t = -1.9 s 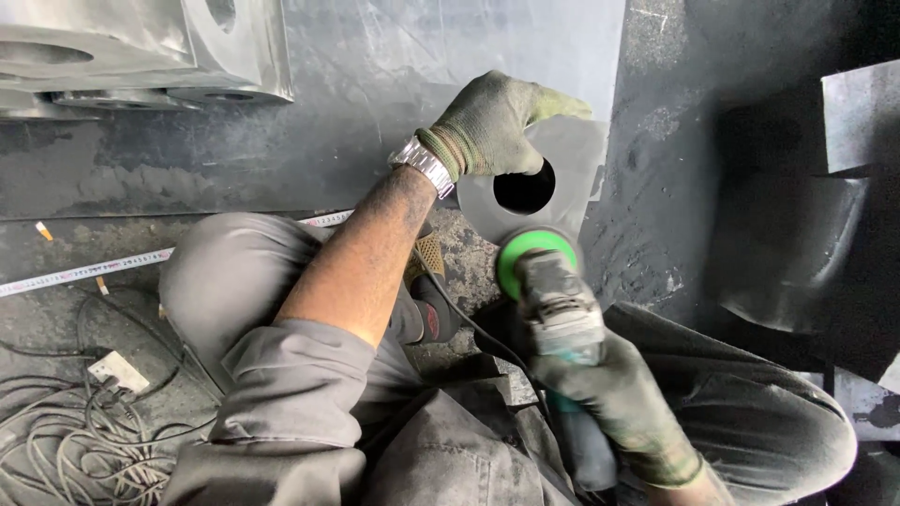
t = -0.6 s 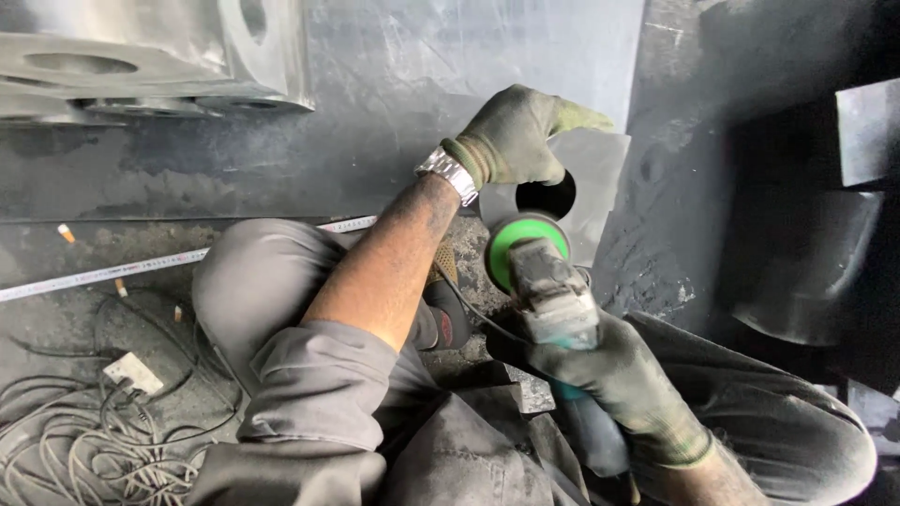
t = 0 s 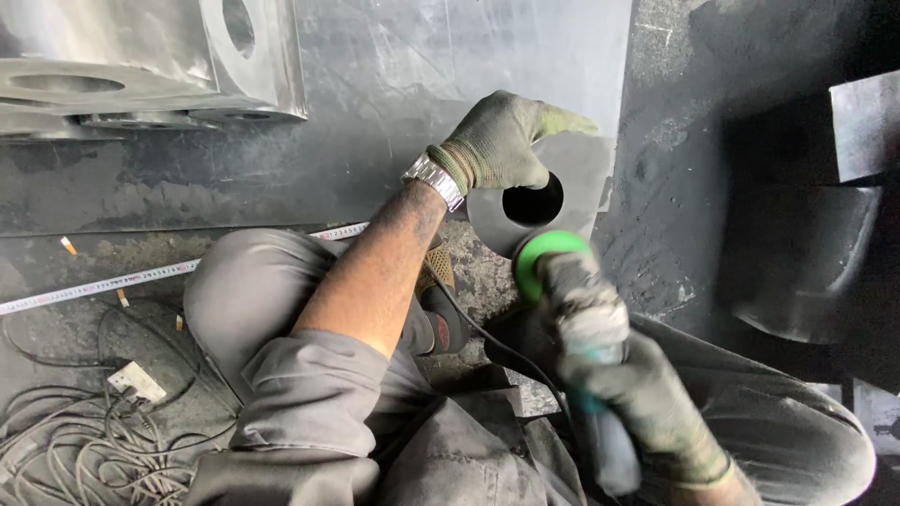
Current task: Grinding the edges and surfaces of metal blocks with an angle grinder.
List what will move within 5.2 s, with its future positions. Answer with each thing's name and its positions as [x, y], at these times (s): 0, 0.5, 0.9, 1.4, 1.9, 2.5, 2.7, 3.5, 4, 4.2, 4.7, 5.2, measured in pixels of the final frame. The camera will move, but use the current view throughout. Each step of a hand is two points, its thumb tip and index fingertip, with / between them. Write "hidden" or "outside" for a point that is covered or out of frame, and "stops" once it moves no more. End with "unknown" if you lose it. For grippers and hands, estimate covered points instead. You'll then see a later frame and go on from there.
angle grinder with green disc: [588, 351] [614, 329] [593, 356] [613, 342] [617, 410] [693, 365] [695, 366] [653, 337] [505, 238] [458, 233] [449, 220] [563, 221]
D-shaped metal block with a bore hole: [541, 200] [546, 198] [545, 196] [544, 195] [551, 200] [572, 206] [580, 174] [520, 184] [538, 177] stops
left hand: [535, 174]/[591, 122] [539, 173]/[590, 119] [534, 170]/[586, 116] [533, 172]/[583, 123] [535, 168]/[578, 119] [563, 254]/[528, 200] [588, 193]/[530, 177] [452, 146]/[434, 153] [482, 265]/[496, 255] [442, 255]/[455, 240] [434, 243]/[444, 237] [547, 243]/[539, 251]
right hand: [582, 382]/[572, 347] [601, 348]/[597, 330] [586, 389]/[575, 358] [610, 365]/[595, 340] [610, 450]/[600, 420] [712, 363]/[684, 348] [713, 364]/[682, 344] [654, 340]/[635, 326] [482, 240]/[490, 226] [435, 229]/[443, 219] [428, 214]/[437, 206] [554, 206]/[545, 210]

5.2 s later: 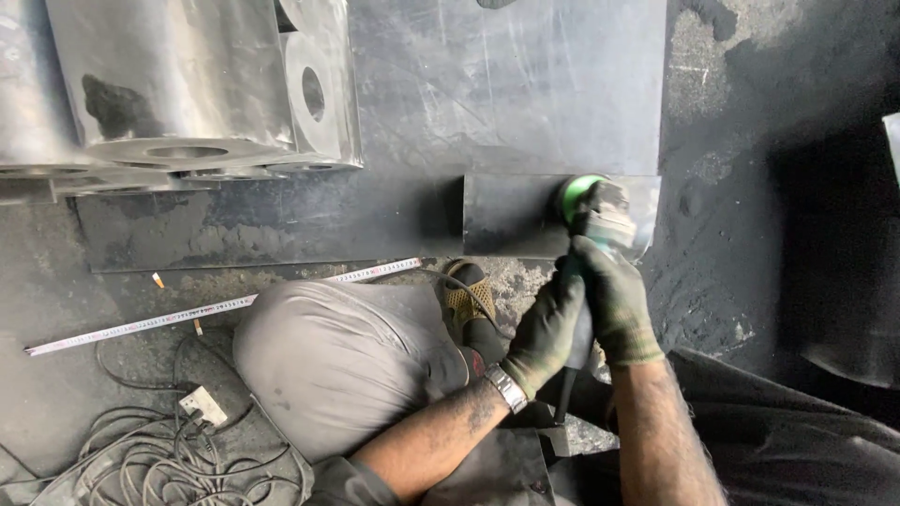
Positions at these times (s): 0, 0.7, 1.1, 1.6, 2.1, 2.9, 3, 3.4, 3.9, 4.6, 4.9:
angle grinder with green disc: [591, 260] [517, 259] [610, 266] [625, 270] [732, 362] [758, 396] [763, 396] [763, 401] [747, 398] [735, 396] [728, 381]
D-shaped metal block with a bore hole: [551, 215] [551, 215] [551, 215] [551, 215] [539, 226] [529, 228] [535, 228] [556, 250] [528, 265] [568, 247] [563, 226]
left hand: [574, 281]/[567, 287] [506, 307]/[504, 278] [602, 283]/[596, 270] [599, 283]/[598, 295] [473, 212]/[446, 218] [613, 272]/[608, 250] [609, 266]/[600, 248] [569, 271]/[554, 270] [542, 304]/[549, 263] [514, 246]/[462, 195] [509, 209]/[487, 191]
right hand: [580, 246]/[572, 248] [503, 250]/[505, 245] [606, 247]/[598, 247] [624, 253]/[615, 249] [761, 350]/[733, 334] [786, 388]/[751, 373] [784, 386]/[751, 372] [784, 386]/[750, 374] [773, 383]/[745, 365] [762, 382]/[736, 365] [747, 363]/[725, 346]

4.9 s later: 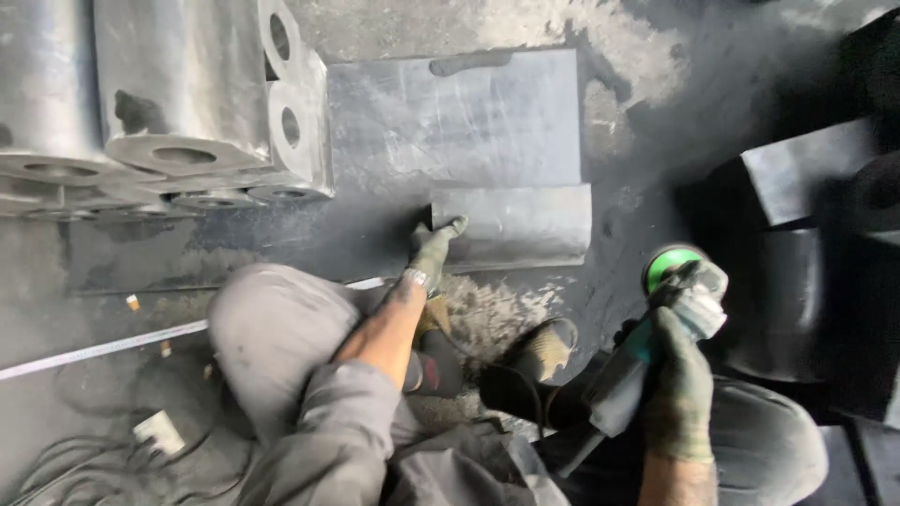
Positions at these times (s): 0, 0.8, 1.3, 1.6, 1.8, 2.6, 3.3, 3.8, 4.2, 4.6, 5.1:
angle grinder with green disc: [654, 340] [648, 338] [656, 345] [671, 343] [670, 343] [662, 355] [715, 361] outside outside [683, 449] [663, 430]
D-shaped metal block with a bore hole: [509, 226] [525, 225] [433, 207] [425, 196] [431, 186] [514, 209] [562, 226] stops
left hand: [466, 219]/[448, 209] [536, 273]/[535, 236] [373, 182]/[435, 177] [397, 187]/[410, 180] [424, 180]/[410, 134] [548, 237]/[505, 230] [640, 460]/[643, 356] [743, 423]/[772, 315] [551, 273]/[552, 256] [524, 296]/[518, 258] [519, 292]/[511, 256]
right hand: [664, 319]/[649, 311] [659, 313]/[641, 310] [659, 324]/[644, 321] [675, 325]/[661, 318] [671, 325]/[656, 321] [669, 335]/[651, 324] [730, 347]/[692, 307] outside outside [679, 424]/[676, 439] [641, 405]/[650, 444]

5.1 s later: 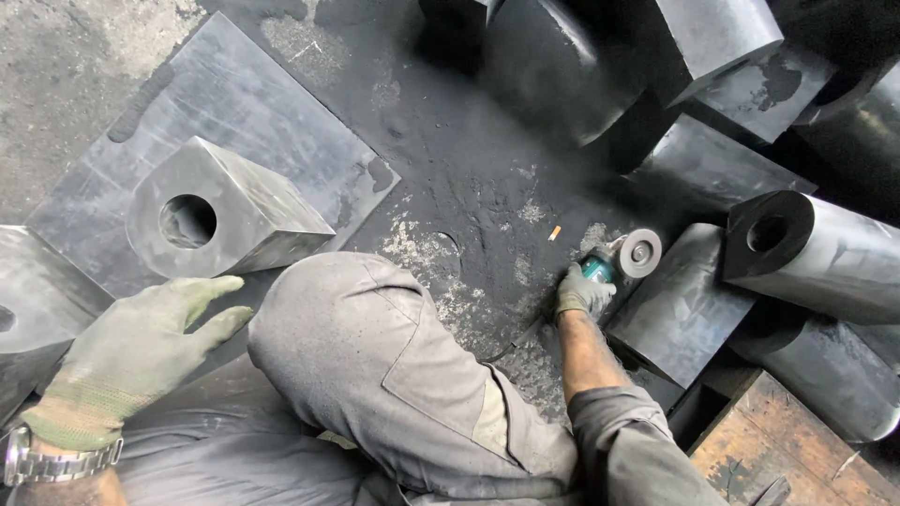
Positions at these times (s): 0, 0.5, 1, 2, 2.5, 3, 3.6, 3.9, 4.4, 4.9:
angle grinder with green disc: [602, 270] [596, 271] [593, 366] stops
D-shaped metal block with a bore hole: [222, 214] [222, 214] [222, 214] [334, 199] [233, 243] outside outside outside outside outside
left hand: [245, 316]/[231, 286] [234, 316]/[227, 284] [193, 283]/[200, 276] [286, 242]/[301, 243] [195, 237]/[186, 227] outside outside outside outside outside
right hand: [572, 265]/[607, 289] [560, 273]/[602, 287] [577, 140]/[579, 132] unknown

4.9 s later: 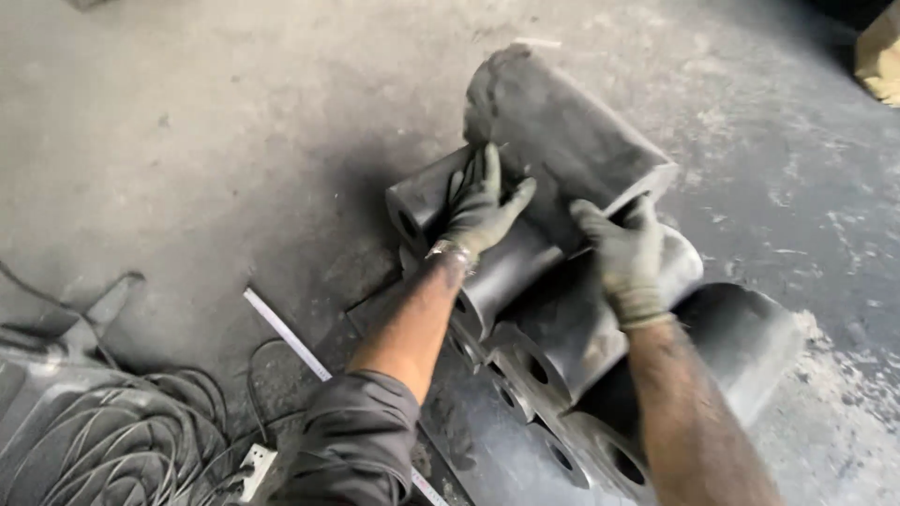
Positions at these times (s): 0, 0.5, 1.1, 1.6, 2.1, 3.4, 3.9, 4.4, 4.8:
D-shaped metal block with a bore hole: [565, 134] [574, 130] [554, 96] hidden hidden hidden hidden hidden hidden
left hand: [533, 186]/[484, 141] [551, 175]/[496, 129] [584, 208]/[569, 165] outside outside outside unknown
right hand: [575, 203]/[599, 179] [597, 197]/[616, 171] outside outside outside outside outside outside outside

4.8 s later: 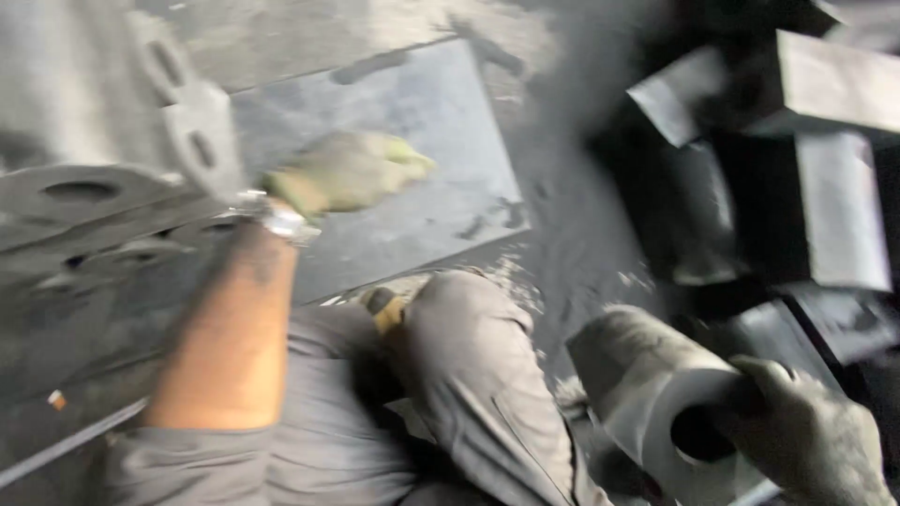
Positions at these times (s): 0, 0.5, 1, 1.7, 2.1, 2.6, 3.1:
angle grinder with green disc: [652, 376] [652, 376] [652, 376] [643, 381] [643, 365] [779, 213] [714, 131]
D-shaped metal block with a bore hole: [668, 401] [412, 205] [420, 157] [453, 167] [437, 154] [419, 163] [412, 158]
left hand: [406, 179]/[425, 173] [461, 228]/[418, 185] [414, 144]/[374, 149] [438, 190]/[427, 158] [423, 198]/[412, 156] [437, 207]/[421, 148] [505, 268]/[494, 219]
right hand: [734, 411]/[738, 368] [472, 193]/[474, 163] [516, 255]/[517, 229] [607, 381]/[618, 408] [612, 355]/[630, 379] [748, 238]/[752, 233] [698, 73]/[675, 60]

